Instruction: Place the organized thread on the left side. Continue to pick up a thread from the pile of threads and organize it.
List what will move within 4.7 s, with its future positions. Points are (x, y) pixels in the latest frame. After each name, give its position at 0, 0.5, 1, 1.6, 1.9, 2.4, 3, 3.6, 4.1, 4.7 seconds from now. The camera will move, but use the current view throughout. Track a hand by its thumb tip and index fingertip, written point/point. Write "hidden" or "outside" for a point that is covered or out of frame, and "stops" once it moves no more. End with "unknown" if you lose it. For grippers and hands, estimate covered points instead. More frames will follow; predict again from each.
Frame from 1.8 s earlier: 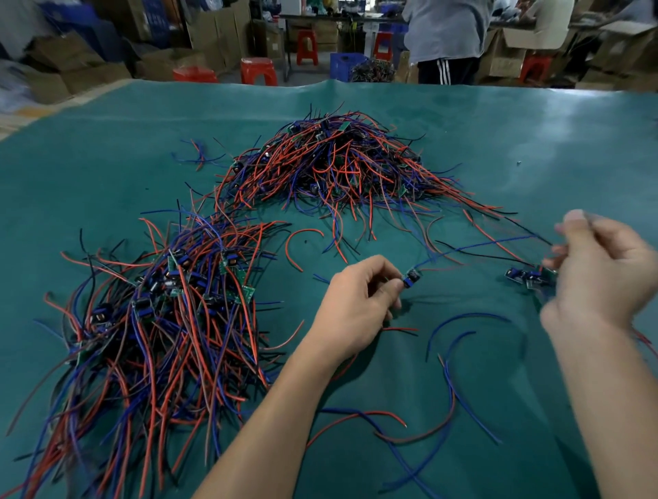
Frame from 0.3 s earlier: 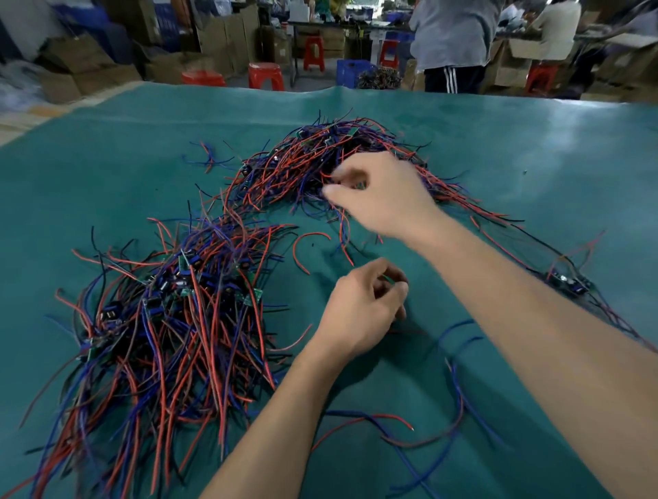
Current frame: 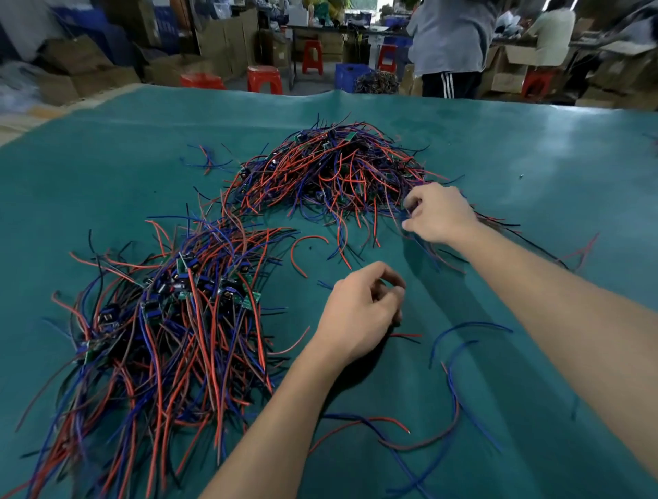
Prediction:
small circuit board with colored wires: hidden (416, 214) (415, 236) (390, 271) (401, 277) (458, 264) (408, 273) (420, 279) (399, 266) (451, 254)
small circuit board with colored wires: hidden hidden (408, 220) (384, 252) (399, 253) (389, 262) stops
left hand: (396, 290)/(402, 291) (397, 291)/(402, 293) (386, 267)/(398, 278) (383, 275)/(388, 272) (397, 289)/(406, 284) (400, 276)/(388, 251) (407, 287)/(408, 301) (406, 292)/(414, 310) (388, 281)/(397, 295) (407, 292)/(414, 313)
right hand: (404, 227)/(404, 214) (413, 229)/(410, 228) (425, 258)/(415, 257) (398, 297)/(400, 316) (405, 274)/(402, 275) (462, 236)/(456, 262) (417, 261)/(418, 272) (472, 237)/(470, 250) (427, 252)/(423, 266) (455, 247)/(462, 250)

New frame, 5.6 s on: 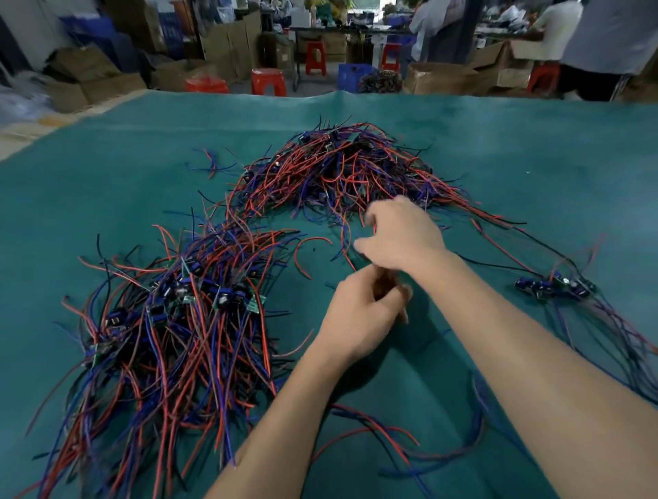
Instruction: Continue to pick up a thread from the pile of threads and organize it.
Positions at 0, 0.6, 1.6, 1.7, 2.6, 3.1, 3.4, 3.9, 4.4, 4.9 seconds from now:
small circuit board with colored wires: (426, 248) (442, 241) (374, 258) (373, 259) (423, 277) (407, 266) (412, 263) (543, 188) (212, 304) (212, 304)
left hand: (406, 290)/(403, 296) (381, 256)/(396, 276) (378, 261)/(377, 270) (376, 261)/(377, 267) (404, 286)/(412, 299) (394, 280)/(406, 291) (401, 279)/(406, 297) (409, 292)/(412, 309) (400, 299)/(407, 305) (399, 297)/(407, 298)
right hand: (359, 243)/(366, 227) (440, 237)/(442, 218) (390, 282)/(382, 288) (386, 298)/(377, 309) (438, 246)/(443, 260) (526, 227)/(520, 234) (400, 271)/(401, 269) (525, 188)/(534, 196) (256, 204)/(293, 221) (404, 222)/(403, 222)

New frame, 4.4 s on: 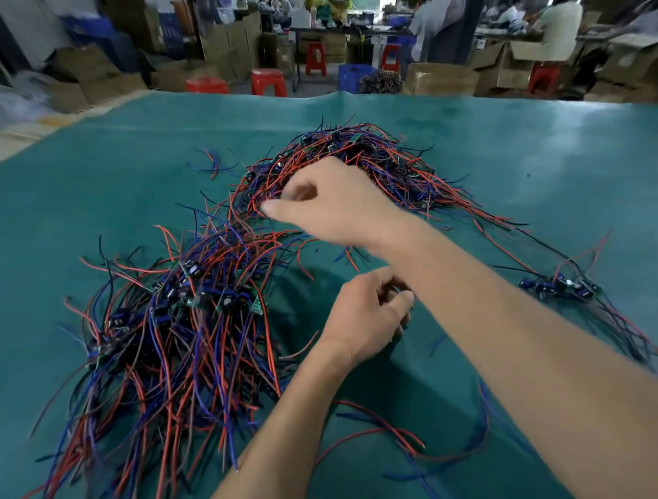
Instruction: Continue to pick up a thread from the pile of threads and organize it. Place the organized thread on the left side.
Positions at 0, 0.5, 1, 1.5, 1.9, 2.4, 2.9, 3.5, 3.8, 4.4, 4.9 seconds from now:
small circuit board with colored wires: hidden hidden (413, 202) (370, 253) (393, 261) (416, 289) (412, 282) (410, 275) (418, 274) (408, 267) (465, 246)
left hand: (403, 300)/(410, 306) (402, 298)/(410, 299) (384, 256)/(401, 273) (382, 262)/(389, 279) (393, 275)/(399, 289) (418, 298)/(419, 306) (410, 292)/(413, 300) (413, 289)/(413, 292) (420, 290)/(414, 302) (406, 280)/(406, 291) (422, 300)/(420, 309)
right hand: (259, 205)/(296, 222) (406, 223)/(405, 222) (420, 239)/(419, 258) (392, 342)/(425, 367) (404, 276)/(425, 299) (412, 277)/(412, 271) (409, 276)/(415, 274) (421, 268)/(417, 267) (430, 258)/(428, 264) (584, 236)/(579, 232) (460, 240)/(458, 244)

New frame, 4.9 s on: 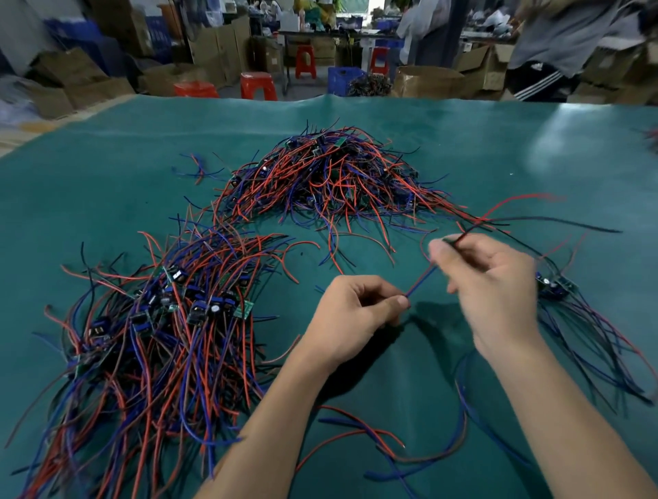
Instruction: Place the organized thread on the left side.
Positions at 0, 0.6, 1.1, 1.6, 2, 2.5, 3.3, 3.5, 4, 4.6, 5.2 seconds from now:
small circuit board with colored wires: (444, 247) (214, 242) (172, 354) stops
small circuit board with colored wires: hidden hidden hidden (375, 255) (385, 266) (409, 281) (388, 269) (396, 271) (466, 227) (580, 236) (570, 286)
left hand: (403, 301)/(401, 310) (383, 303)/(381, 286) (391, 296)/(398, 295) (369, 262)/(378, 283) (374, 275)/(384, 286) (393, 291)/(400, 305) (375, 278)/(386, 288) (385, 282)/(396, 295) (399, 295)/(407, 311) (389, 297)/(400, 304) (379, 295)/(392, 289)
right hand: (438, 241)/(437, 245) (177, 193)/(236, 237) (386, 229)/(382, 222) (378, 315)/(374, 322) (391, 267)/(393, 281) (414, 261)/(416, 262) (418, 253)/(412, 280) (396, 269)/(395, 273) (458, 232)/(461, 230) (553, 217)/(566, 210) (408, 261)/(413, 265)

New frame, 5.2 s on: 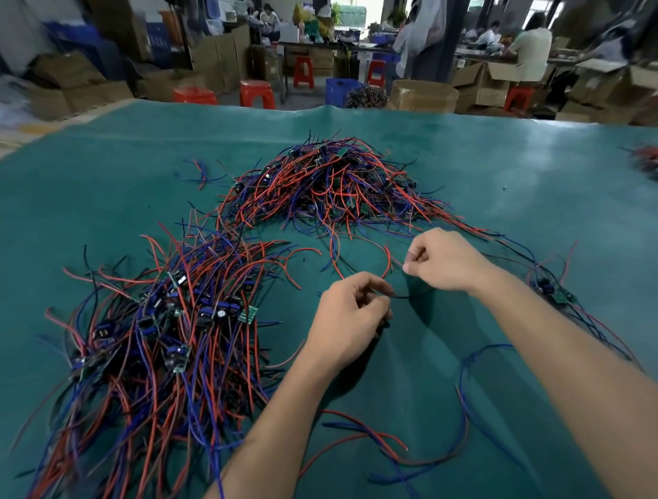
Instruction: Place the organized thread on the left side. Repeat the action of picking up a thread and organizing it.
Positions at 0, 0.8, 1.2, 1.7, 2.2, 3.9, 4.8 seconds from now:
small circuit board with colored wires: hidden (338, 207) (352, 259) (395, 267) (416, 280) hidden hidden
left hand: (380, 302)/(393, 296) (342, 274)/(344, 277) (358, 263)/(360, 286) (389, 281)/(395, 281) (406, 290)/(408, 301) (394, 302)/(395, 303) (388, 265)/(398, 273)
right hand: (407, 270)/(412, 273) (358, 226)/(359, 237) (368, 303)/(367, 311) (400, 269)/(403, 278) (421, 264)/(419, 269) (271, 222)/(287, 212) (416, 233)/(409, 236)

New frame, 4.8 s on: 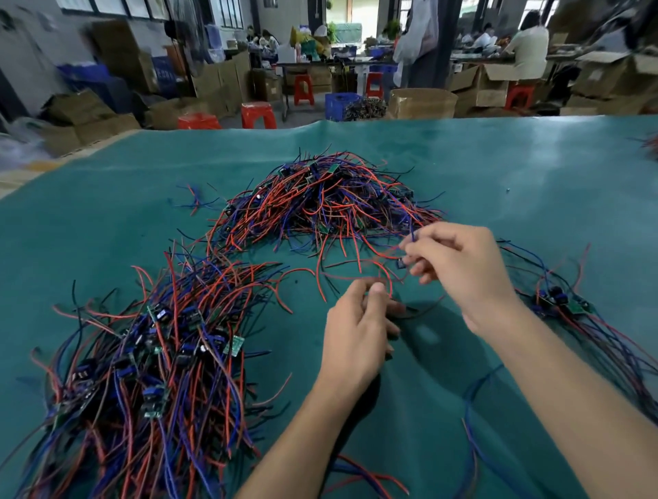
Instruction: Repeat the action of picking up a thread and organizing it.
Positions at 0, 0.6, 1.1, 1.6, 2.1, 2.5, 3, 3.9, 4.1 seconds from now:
small circuit board with colored wires: (404, 259) (384, 298) (392, 298) (398, 291) (411, 296) (391, 278) (515, 230) (215, 299) (215, 299)
left hand: (382, 284)/(394, 291) (389, 295)/(394, 293) (413, 308)/(403, 304) (391, 303)/(402, 317) (396, 302)/(407, 320) (384, 289)/(392, 311) (412, 314)/(416, 336) (400, 307)/(407, 312) (398, 309)/(405, 314)
right hand: (408, 247)/(401, 251) (406, 278)/(413, 292) (399, 283)/(400, 285) (410, 280)/(411, 288) (521, 249)/(517, 249) (385, 277)/(389, 302) (513, 218)/(505, 236) (365, 250)/(372, 240) (385, 240)/(388, 237)

